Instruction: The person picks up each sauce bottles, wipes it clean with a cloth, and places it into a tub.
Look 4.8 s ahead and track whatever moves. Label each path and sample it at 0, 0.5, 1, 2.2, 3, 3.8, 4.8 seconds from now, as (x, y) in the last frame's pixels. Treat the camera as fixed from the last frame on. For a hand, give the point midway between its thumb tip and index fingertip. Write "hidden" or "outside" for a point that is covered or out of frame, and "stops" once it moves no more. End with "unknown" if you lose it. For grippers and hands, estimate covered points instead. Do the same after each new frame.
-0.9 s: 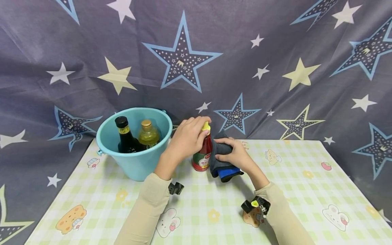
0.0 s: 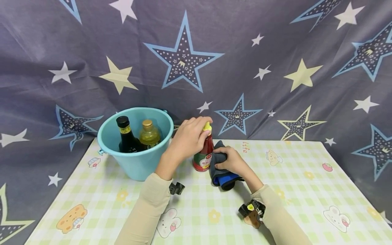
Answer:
folded gray and blue cloth: (223, 167) (231, 159) (223, 147) (221, 151) (222, 160) (221, 164) (225, 164)
right hand: (209, 158) (216, 146) (214, 133) (210, 140) (210, 146) (208, 154) (213, 152)

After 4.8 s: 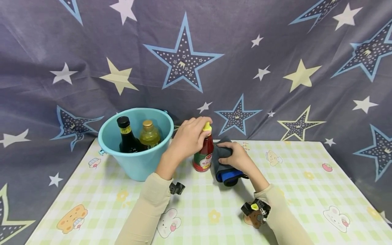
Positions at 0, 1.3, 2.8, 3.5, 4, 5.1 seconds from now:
folded gray and blue cloth: (225, 164) (225, 151) (224, 163) (227, 161) (230, 158) (230, 156)
right hand: (213, 152) (212, 141) (209, 154) (211, 151) (213, 146) (214, 143)

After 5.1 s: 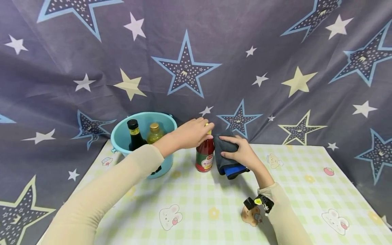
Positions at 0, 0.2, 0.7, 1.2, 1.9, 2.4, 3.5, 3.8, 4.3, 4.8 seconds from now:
red ketchup bottle with yellow cap: (205, 152) (205, 152) (205, 148) (200, 131) (161, 108) (148, 118) (156, 139) (158, 141) stops
left hand: (206, 135) (206, 134) (205, 127) (199, 106) (155, 72) (145, 84) (156, 124) (158, 128) (159, 133) (156, 134)

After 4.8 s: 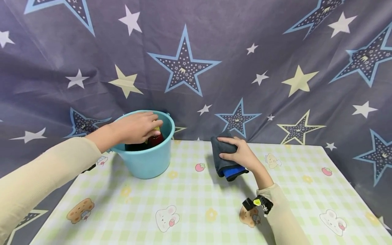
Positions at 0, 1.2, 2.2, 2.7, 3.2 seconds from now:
folded gray and blue cloth: (227, 158) (225, 160) (225, 152) (230, 150) (232, 164)
left hand: (153, 133) (151, 132) (154, 130) (160, 123) (164, 119)
right hand: (213, 146) (210, 148) (213, 139) (222, 136) (222, 150)

